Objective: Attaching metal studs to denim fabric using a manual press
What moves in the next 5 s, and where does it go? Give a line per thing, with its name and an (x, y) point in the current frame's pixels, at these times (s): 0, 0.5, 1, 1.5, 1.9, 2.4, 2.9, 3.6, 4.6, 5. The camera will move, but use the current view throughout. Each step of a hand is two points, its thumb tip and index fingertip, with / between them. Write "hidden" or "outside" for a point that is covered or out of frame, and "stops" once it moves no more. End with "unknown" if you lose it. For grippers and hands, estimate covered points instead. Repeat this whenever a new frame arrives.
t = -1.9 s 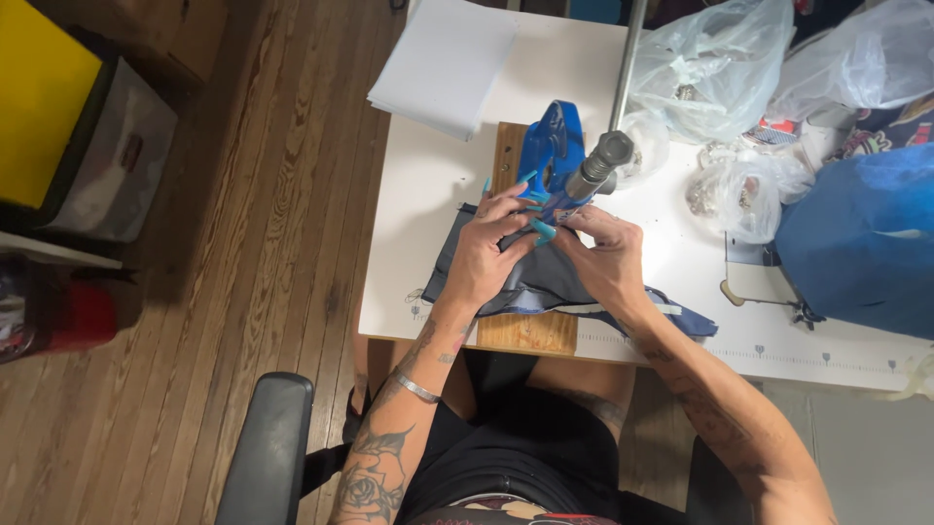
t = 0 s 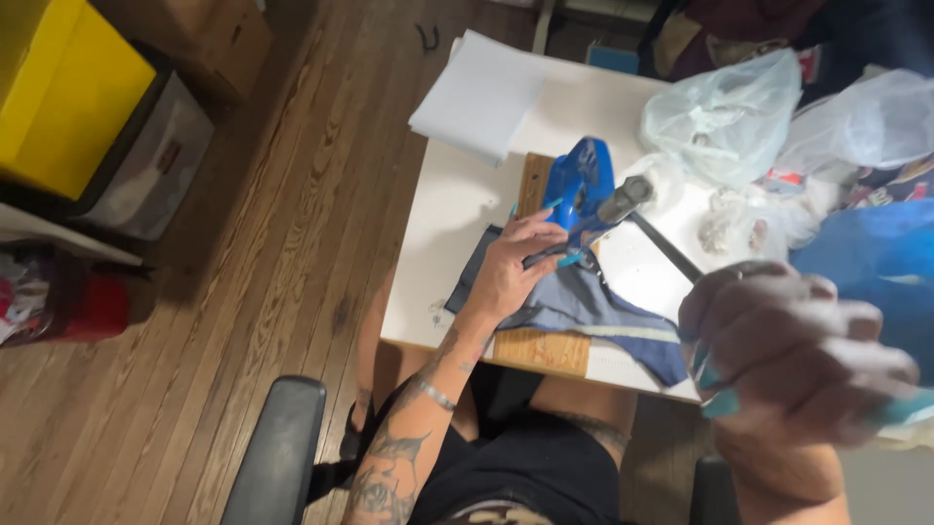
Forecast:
blue denim fabric piece: (562, 302) (555, 299) (572, 308) (545, 298) (539, 300) (557, 328) (612, 354) (605, 355) stops
metal press lever: (674, 254) (660, 291) (655, 181) (652, 114) stops
left hand: (555, 259)/(566, 240) (556, 259)/(564, 243) (560, 262)/(559, 245) (515, 232)/(505, 210) (523, 243)/(507, 248) (511, 267)/(508, 274) (543, 305)/(521, 313) (545, 304)/(517, 312) stops
right hand: (782, 286)/(808, 293) (728, 353)/(764, 342) unknown

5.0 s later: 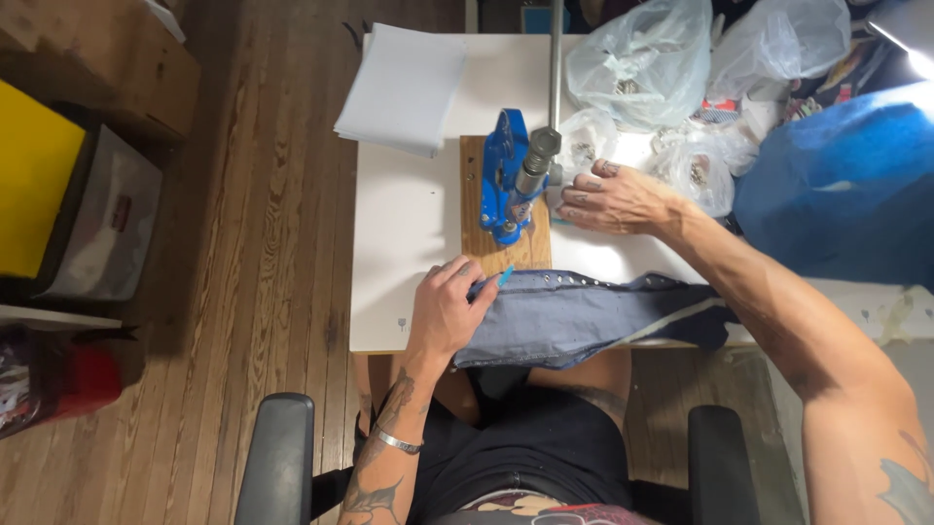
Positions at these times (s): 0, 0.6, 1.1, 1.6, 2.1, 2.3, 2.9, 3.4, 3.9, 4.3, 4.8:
blue denim fabric piece: (569, 318) (546, 315) (552, 314) stops
small metal stud: hidden hidden hidden hidden hidden hidden (552, 221) (577, 234) (576, 229) (524, 223) hidden
right hand: (572, 214)/(573, 206) (514, 223)/(514, 219) (521, 214)/(521, 213) (574, 244)/(575, 237) (527, 242)/(530, 235) (507, 229)/(519, 224) (564, 230)/(558, 225) (589, 238)/(594, 225) (589, 233)/(596, 219) (537, 231)/(559, 190) (506, 229)/(521, 189)

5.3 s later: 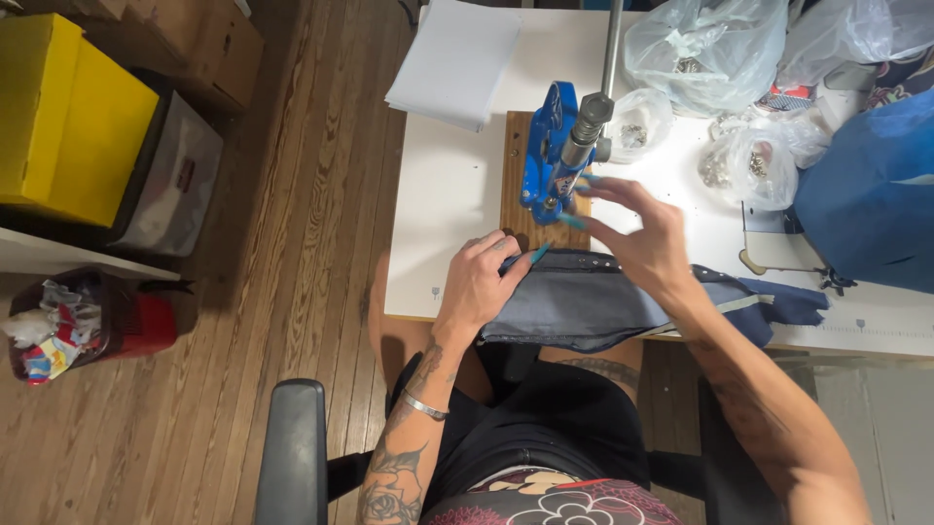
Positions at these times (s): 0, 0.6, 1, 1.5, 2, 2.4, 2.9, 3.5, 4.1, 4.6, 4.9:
blue denim fabric piece: (587, 302) (567, 295) (560, 263) (559, 253) (554, 260) (561, 259) (585, 248) (601, 257) (611, 262) stops
left hand: (537, 253)/(511, 264) (538, 247)/(534, 241) (531, 196)/(531, 210) (527, 188)/(525, 201) (525, 191)/(525, 203) (543, 198)/(546, 165) (560, 199)/(556, 186) (558, 209)/(551, 196) (573, 206)/(567, 195) stops
right hand: (574, 220)/(586, 181) (585, 250)/(584, 246) (581, 198)/(585, 225) (567, 184)/(571, 210) (571, 194)/(572, 215) (570, 195)/(574, 215) (646, 202)/(646, 190) (691, 250)/(673, 223) (753, 307)/(739, 271) (753, 344)/(771, 323) (758, 341)/(769, 320)

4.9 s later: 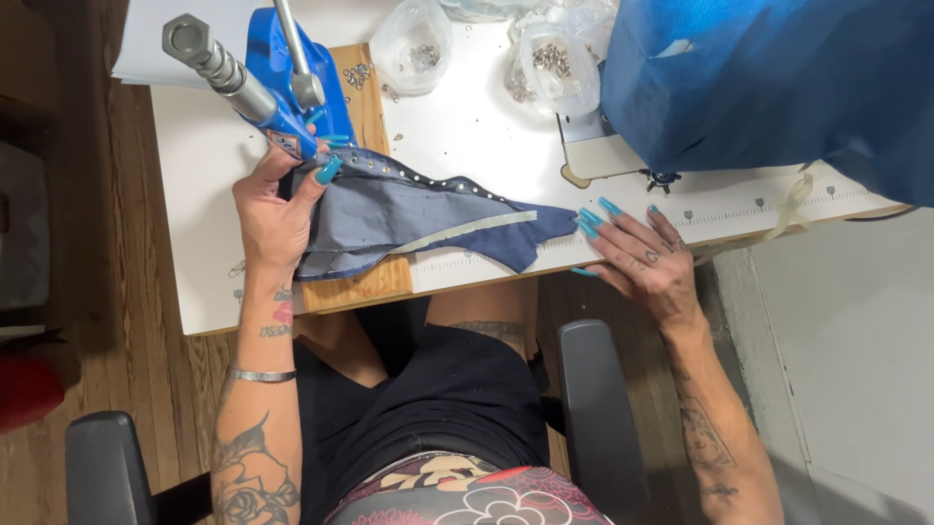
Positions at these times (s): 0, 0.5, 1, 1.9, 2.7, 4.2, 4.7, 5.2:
blue denim fabric piece: (406, 216) (398, 218) (361, 226) (319, 235) (337, 229) (365, 230) (355, 224) (357, 223)
metal press lever: (292, 36) (292, 36) (292, 36) (292, 36) (292, 36) outside outside (561, 12)
left hand: (336, 164)/(325, 154) (337, 165)/(324, 156) (320, 178)/(307, 162) (304, 174)/(290, 153) (320, 180)/(307, 158) (317, 182)/(303, 162) (320, 178)/(304, 154) (318, 176)/(305, 154)
right hand: (584, 264)/(587, 241) (592, 260)/(588, 263) (365, 195)/(363, 194) (303, 169)/(317, 174) (302, 172)/(306, 163) outside (94, 282)/(203, 273) (597, 18)/(583, 35)

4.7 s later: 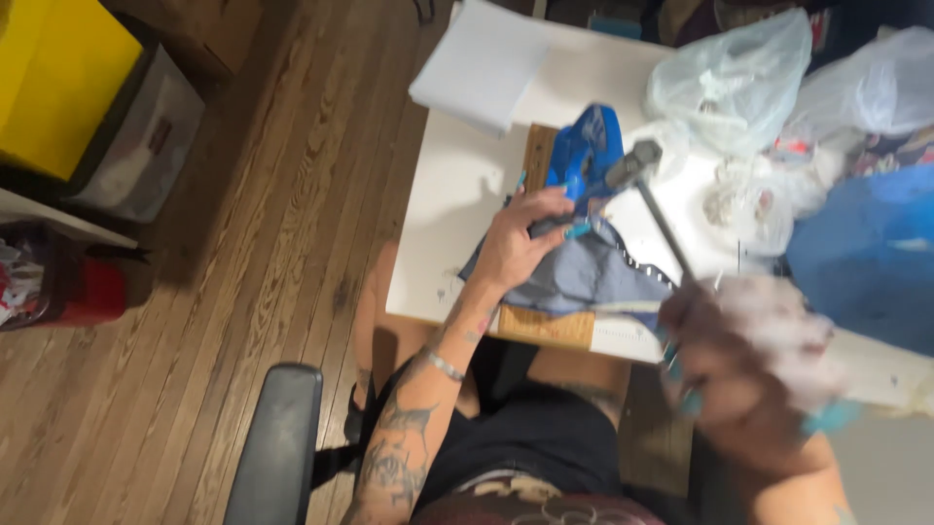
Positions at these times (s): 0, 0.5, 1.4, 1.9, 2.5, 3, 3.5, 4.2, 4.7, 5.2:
blue denim fabric piece: (584, 277) (586, 277) (549, 279) (556, 283) (612, 321) stops
metal press lever: (668, 241) (768, 170) (656, 79) stops
left hand: (566, 230)/(571, 210) (567, 229)/(570, 210) (516, 206)/(504, 226) (531, 219)/(517, 244) (555, 276)/(526, 289) (553, 273)/(524, 286) stops
right hand: (758, 305)/(752, 313) (786, 182)/(768, 190) (577, 216)/(583, 242) (602, 216)/(601, 236) (652, 231)/(666, 230) (613, 231)/(623, 207) (638, 233)/(646, 229) (705, 190)/(697, 221) (725, 260)/(725, 269) (649, 267)/(641, 248)

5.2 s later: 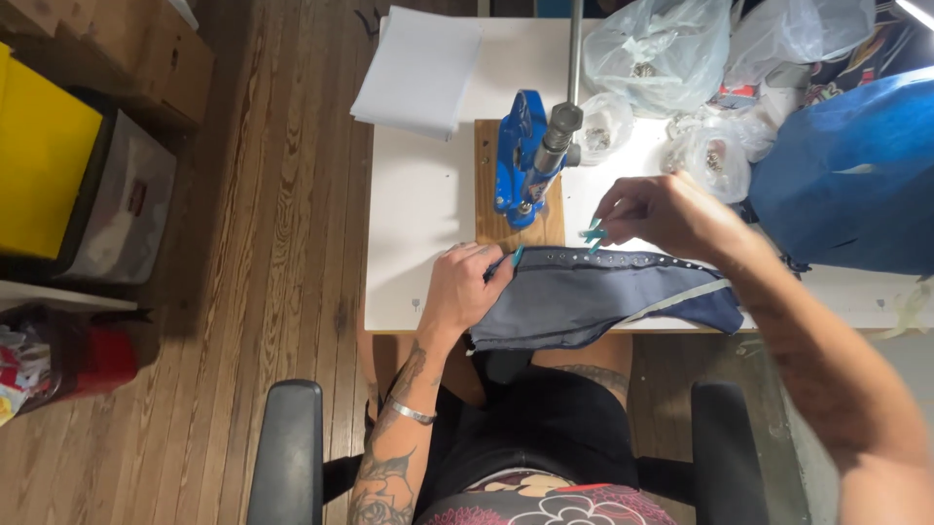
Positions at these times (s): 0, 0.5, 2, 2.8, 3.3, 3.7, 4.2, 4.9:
blue denim fabric piece: (584, 295) (575, 296) (573, 297) (560, 302) (545, 288) (541, 266) (541, 274) (549, 273)
small metal stud: (587, 233) (579, 208) hidden hidden hidden hidden hidden hidden
left hand: (513, 259)/(488, 279) (513, 257)/(489, 278) (515, 258)/(488, 280) (515, 258)/(510, 260) (498, 225)/(501, 242) (504, 197)/(502, 223) (507, 209)/(501, 228) (536, 215)/(527, 205)
right hand: (608, 235)/(598, 219) (592, 215)/(594, 206) (556, 225)/(575, 182) (561, 257)/(567, 240) (543, 221)/(544, 235) (540, 192)/(542, 212) (542, 202)/(545, 219) (542, 210)/(543, 221)

